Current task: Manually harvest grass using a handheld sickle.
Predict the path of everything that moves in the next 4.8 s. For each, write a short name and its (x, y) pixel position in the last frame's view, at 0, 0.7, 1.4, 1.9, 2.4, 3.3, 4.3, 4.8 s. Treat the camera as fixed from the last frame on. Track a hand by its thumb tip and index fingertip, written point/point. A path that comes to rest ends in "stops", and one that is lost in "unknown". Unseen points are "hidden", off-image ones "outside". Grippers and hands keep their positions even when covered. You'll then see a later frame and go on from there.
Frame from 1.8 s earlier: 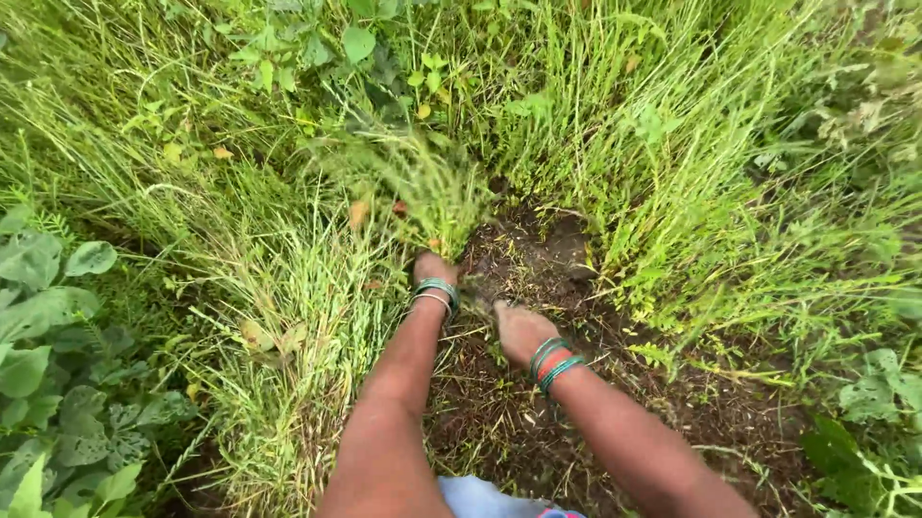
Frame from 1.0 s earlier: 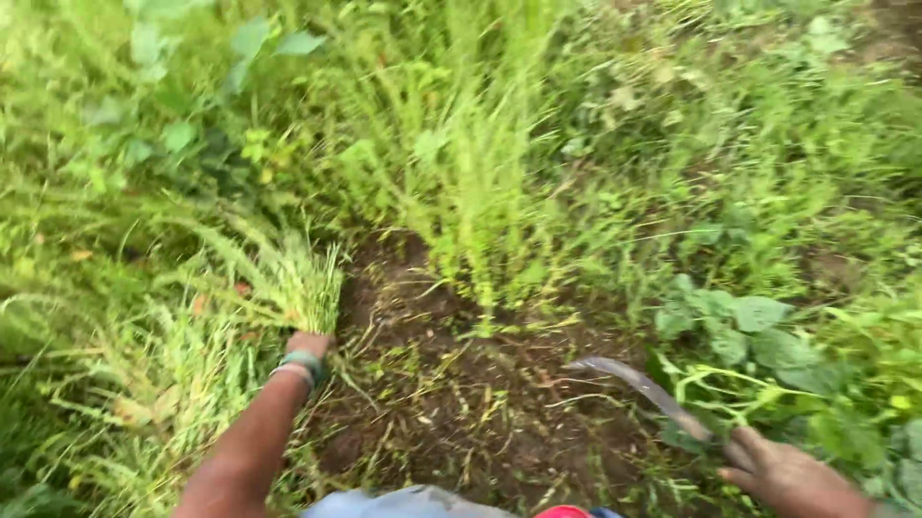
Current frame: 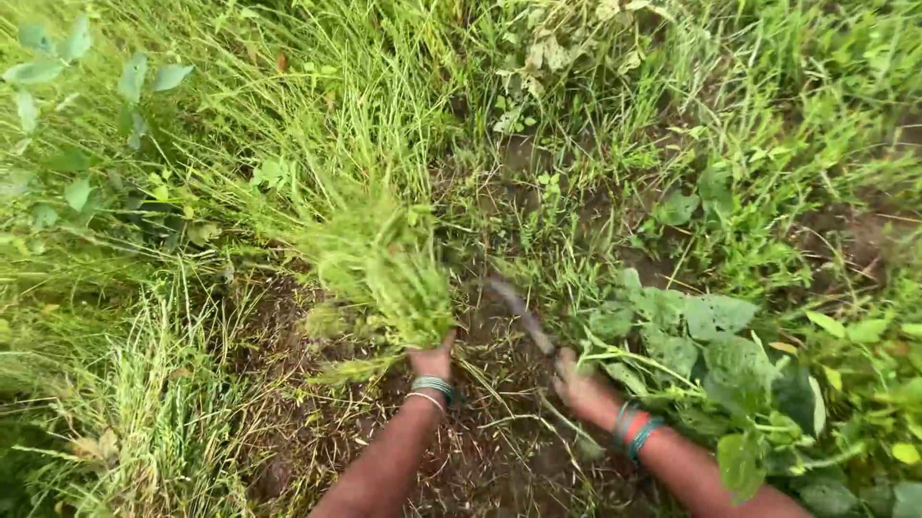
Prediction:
curved metal sickle: (527, 319) (554, 375) (501, 293) (491, 328) (555, 318) (482, 308) (495, 314) (458, 297)
bunch of cut green grass: (392, 281) (455, 256) (379, 316) (422, 251) (361, 247) (380, 294) (340, 366) (337, 292)
left hand: (408, 340)/(428, 326) (454, 305)/(446, 308) (448, 333)/(430, 347) (490, 307)/(453, 301) (363, 304)/(377, 288) (428, 314)/(414, 321) (388, 375)/(395, 381) (395, 322)/(384, 340)
right hand: (551, 382)/(560, 370) (610, 438)/(578, 399) (552, 326)/(542, 307) (520, 347)/(512, 340) (621, 399)/(608, 371) (530, 359)/(523, 336) (537, 373)/(536, 357) (509, 363)/(505, 342)

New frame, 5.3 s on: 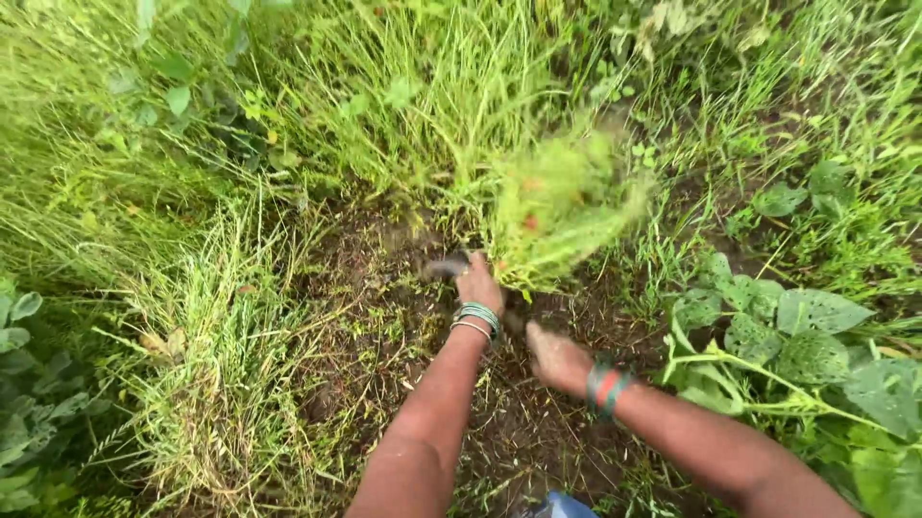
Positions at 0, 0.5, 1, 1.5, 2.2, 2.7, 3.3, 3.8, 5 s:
curved metal sickle: (507, 311) (556, 340) (637, 290) (564, 282) (589, 354) (523, 274) (528, 319) (578, 360) (552, 246)
bunch of cut green grass: (553, 216) (522, 224) (396, 226) (523, 180) (578, 201) (398, 193) (558, 205) (388, 188) (364, 270)
left hand: (487, 274)/(481, 258) (519, 323)/(469, 304) (443, 273)/(444, 267) (492, 237)/(469, 226) (512, 254)/(514, 238) (409, 266)/(419, 249) (492, 252)/(493, 235) (433, 259)/(440, 261) (365, 329)/(341, 319)
right hand: (543, 358)/(541, 328) (604, 397)/(600, 370) (680, 390)/(682, 356) (590, 341)/(593, 320) (642, 442)/(639, 387) (561, 336)/(557, 318) (583, 402)/(577, 372) (637, 454)/(629, 407) (592, 274)/(575, 253)

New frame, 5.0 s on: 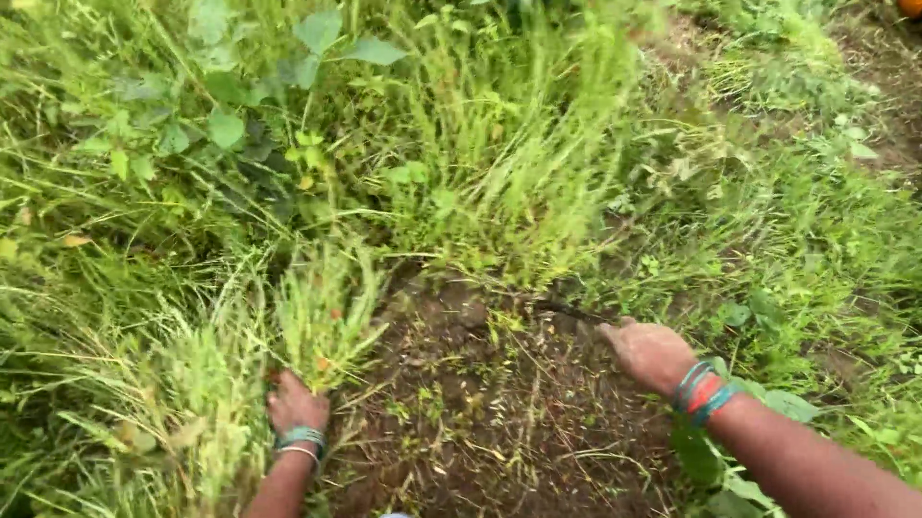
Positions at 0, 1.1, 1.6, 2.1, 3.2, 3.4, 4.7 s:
curved metal sickle: (579, 314) (583, 304) (605, 216) hidden (603, 258) (663, 239) (562, 301)
bunch of cut green grass: (326, 319) (330, 311) (513, 188) (499, 203) (518, 205) (482, 152) (601, 256)
left hand: (322, 393)/(290, 381) (332, 378)/(286, 361) (512, 269)/(496, 253) (473, 248)/(455, 232) (469, 251)/(456, 232) (490, 232)/(465, 213) (561, 307)/(542, 273)
right hand: (623, 344)/(603, 323) (644, 328)/(624, 312) (644, 257)/(631, 227) (546, 235)/(540, 224) (620, 316)/(620, 306) (662, 310)/(664, 307) (587, 338)/(581, 314)

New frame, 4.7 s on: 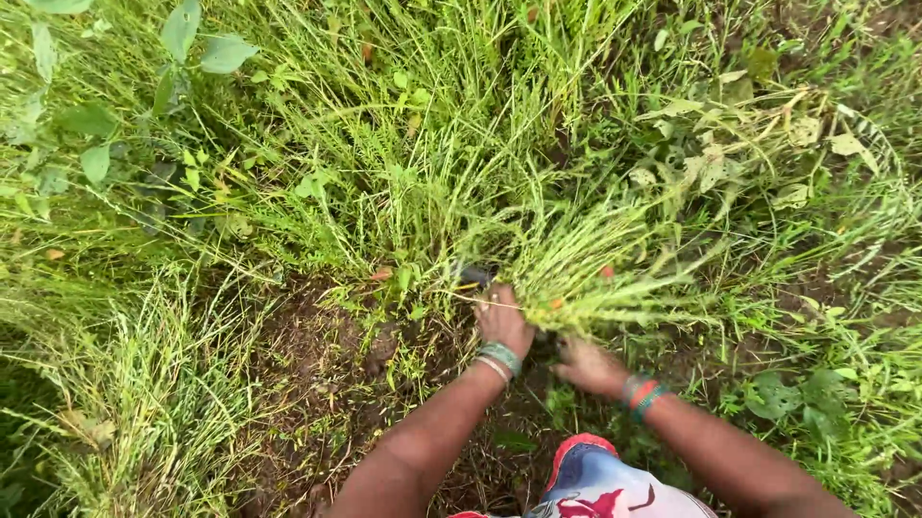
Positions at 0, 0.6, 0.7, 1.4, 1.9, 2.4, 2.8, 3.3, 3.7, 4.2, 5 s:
curved metal sickle: (536, 322) (630, 375) (608, 323) (534, 276) (621, 352) (542, 312) (630, 377) (538, 354) (540, 346) (508, 288) (563, 337)
bunch of cut green grass: (591, 273) (437, 186) (394, 213) (573, 202) (535, 250) (556, 198) (541, 330) (502, 274) (512, 249) (334, 246) (448, 209)
left hand: (528, 332)/(507, 291) (453, 266)/(434, 257) (470, 275)/(449, 262) (516, 264)/(497, 232) (495, 308)/(478, 268) (515, 273)/(477, 232) (494, 391)/(473, 350) (437, 321)/(441, 319) (456, 317)/(441, 287) (398, 300)/(353, 302) (451, 283)/(428, 274)
right hand: (555, 372)/(559, 340) (681, 463)/(679, 431) (644, 413)/(655, 382) (549, 320)/(550, 285) (670, 440)/(677, 419) (597, 369)/(592, 340) (642, 405)/(624, 352) (570, 383)/(550, 357) (619, 420)/(606, 381) (566, 345)/(574, 321) (636, 399)/(621, 362)

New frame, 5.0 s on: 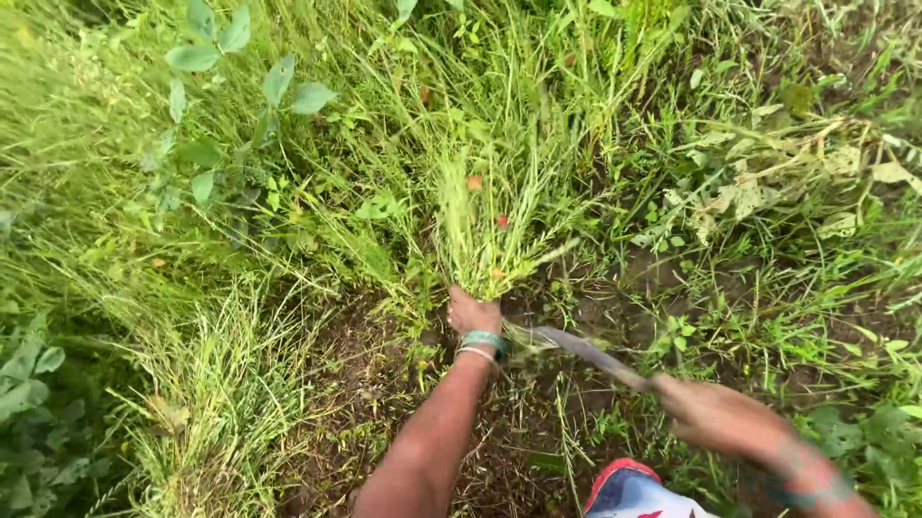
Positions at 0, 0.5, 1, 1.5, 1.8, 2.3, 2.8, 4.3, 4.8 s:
curved metal sickle: (594, 355) (523, 313) (540, 346) (578, 428) (591, 288) (496, 309) (578, 354) (597, 270) (502, 287)
bunch of cut green grass: (487, 233) (416, 290) (498, 252) (452, 227) (384, 229) (420, 219) (398, 209) (393, 203) (410, 205)
left hand: (487, 302)/(466, 293) (402, 358)/(402, 351) (511, 328)/(457, 308) (431, 292)/(425, 274) (430, 291)/(392, 280) (466, 290)/(412, 273) (375, 275)/(367, 270) (424, 268)/(438, 256) (454, 272)/(413, 274)
right hand: (667, 419)/(652, 382) (581, 332)/(572, 310) (580, 379)/(585, 350) (698, 478)/(670, 427) (651, 346)/(653, 322) (534, 325)/(533, 318) (674, 394)/(659, 366) (652, 331)/(643, 286) (539, 316)/(537, 312)

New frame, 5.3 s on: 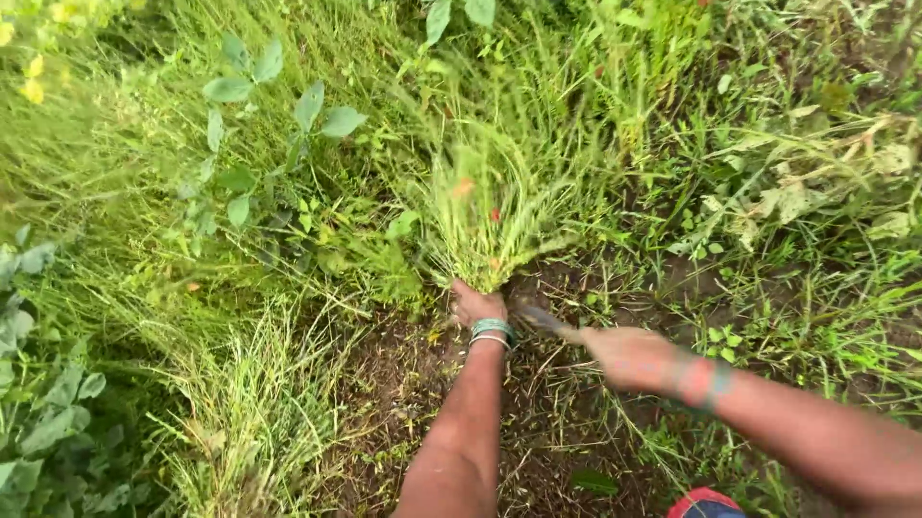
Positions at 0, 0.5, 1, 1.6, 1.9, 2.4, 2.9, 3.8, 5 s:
curved metal sickle: (545, 321) (535, 330) (538, 355) (595, 344) (533, 295) (503, 342) (501, 349) (545, 317) (531, 299)
bunch of cut green grass: (487, 223) (416, 287) (546, 259) (401, 210) (487, 262) (517, 254) (521, 248) (547, 197) (439, 249)
left hand: (489, 299)/(466, 285) (447, 345)/(461, 326) (519, 333)/(497, 299) (394, 288)/(354, 272) (446, 329)/(449, 319) (497, 329)/(461, 304) (487, 314)/(467, 294) (488, 256)/(504, 257) (463, 315)/(433, 308)
right hand: (606, 352)/(568, 331) (587, 341)/(579, 327) (573, 374)/(563, 358) (677, 393)/(661, 340) (571, 308)/(591, 308) (522, 366)/(523, 341) (529, 368)/(532, 361) (571, 354)/(569, 332) (556, 326)/(571, 328)

